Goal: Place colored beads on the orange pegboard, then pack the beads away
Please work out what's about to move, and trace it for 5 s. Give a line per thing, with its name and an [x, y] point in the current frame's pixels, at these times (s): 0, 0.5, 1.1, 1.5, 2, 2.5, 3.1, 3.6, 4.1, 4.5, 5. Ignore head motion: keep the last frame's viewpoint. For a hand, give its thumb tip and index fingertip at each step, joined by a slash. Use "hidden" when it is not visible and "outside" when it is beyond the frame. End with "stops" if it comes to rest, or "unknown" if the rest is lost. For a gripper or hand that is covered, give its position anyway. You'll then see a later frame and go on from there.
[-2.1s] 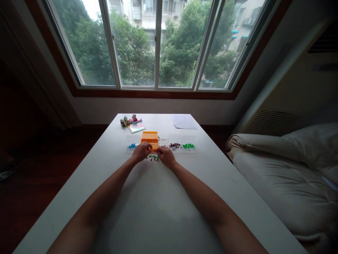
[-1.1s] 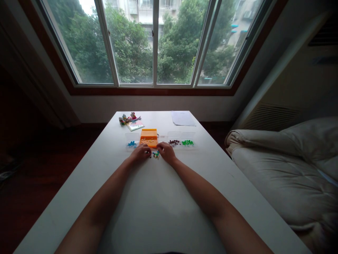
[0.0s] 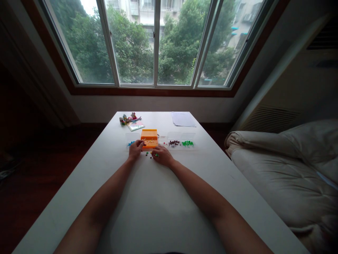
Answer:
dark brown bead: hidden hidden hidden [155, 150] [168, 140] hidden hidden hidden hidden hidden hidden
green bead: hidden hidden hidden hidden hidden hidden hidden [153, 151] [183, 136] [189, 140] hidden
left hand: [144, 142]/[144, 142] [146, 146]/[148, 145] [147, 148]/[149, 147] [148, 149]/[149, 149] [147, 153]/[147, 153] [146, 148]/[146, 148] [146, 148]/[146, 150] stops
right hand: [154, 155]/[153, 155] [153, 156]/[152, 156] [153, 156]/[152, 155] [155, 152]/[155, 151] [170, 141]/[168, 140] [150, 159]/[147, 154] [149, 160]/[149, 158] [153, 153]/[153, 152] [185, 137]/[185, 136] [189, 137]/[188, 138] [176, 139]/[175, 139]

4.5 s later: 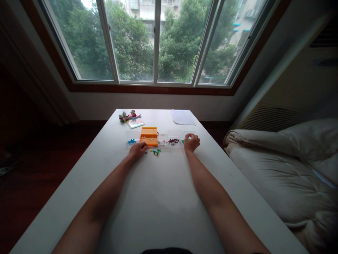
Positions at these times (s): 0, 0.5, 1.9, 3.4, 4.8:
left hand: [147, 147]/[147, 148] [147, 147]/[147, 148] [147, 147]/[147, 148] [153, 149]/[154, 147] [142, 142]/[143, 142]
right hand: [189, 135]/[188, 136] [176, 137]/[175, 137] [187, 136]/[186, 135] [157, 148]/[157, 148] [160, 145]/[160, 146]

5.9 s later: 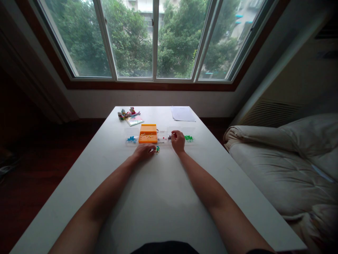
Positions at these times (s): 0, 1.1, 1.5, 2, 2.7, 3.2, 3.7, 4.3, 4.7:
left hand: [154, 151]/[155, 151] [157, 151]/[158, 152] [155, 151]/[158, 150] [155, 150]/[158, 150] [157, 150]/[159, 150] [156, 148]/[158, 148] [143, 138]/[145, 136] [147, 143]/[149, 143] [146, 143]/[148, 143]
right hand: [174, 135]/[172, 133] [171, 137]/[169, 136] [171, 137]/[169, 135] [171, 137]/[169, 136] [171, 137]/[169, 136] [171, 137]/[169, 136] [170, 138]/[168, 136] [157, 148]/[158, 148] [155, 148]/[156, 148]

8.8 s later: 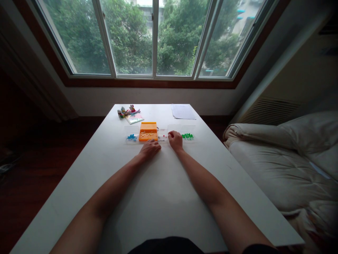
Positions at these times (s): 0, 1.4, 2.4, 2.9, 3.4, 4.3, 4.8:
yellow bead: hidden hidden [155, 143] [146, 135] hidden hidden hidden
left hand: [160, 149]/[160, 151] [158, 147]/[159, 147] [155, 142]/[156, 143] [145, 136]/[146, 133] [144, 136]/[146, 134] [147, 141]/[151, 140] [149, 142]/[152, 142]
right hand: [170, 135]/[169, 135] [170, 135]/[169, 135] [170, 135]/[169, 135] [170, 135]/[169, 135] [168, 136]/[167, 136] [157, 146]/[156, 146] [158, 145]/[157, 145]

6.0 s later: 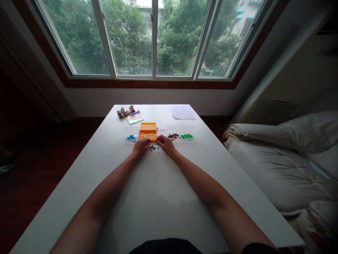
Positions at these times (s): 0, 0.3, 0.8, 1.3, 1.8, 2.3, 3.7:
green bead: [158, 147] [158, 147] [158, 147] [158, 147] [162, 138] [186, 131] hidden
left hand: [149, 144]/[152, 143] [147, 142]/[150, 141] [147, 142]/[150, 142] [147, 142]/[149, 141] [147, 142]/[150, 141] [147, 143]/[150, 142] [156, 149]/[157, 150]
right hand: [157, 142]/[157, 142] [157, 140]/[157, 138] [161, 141]/[158, 140] [160, 148]/[158, 147] [163, 139]/[162, 138] [187, 132]/[187, 130] [172, 135]/[170, 134]

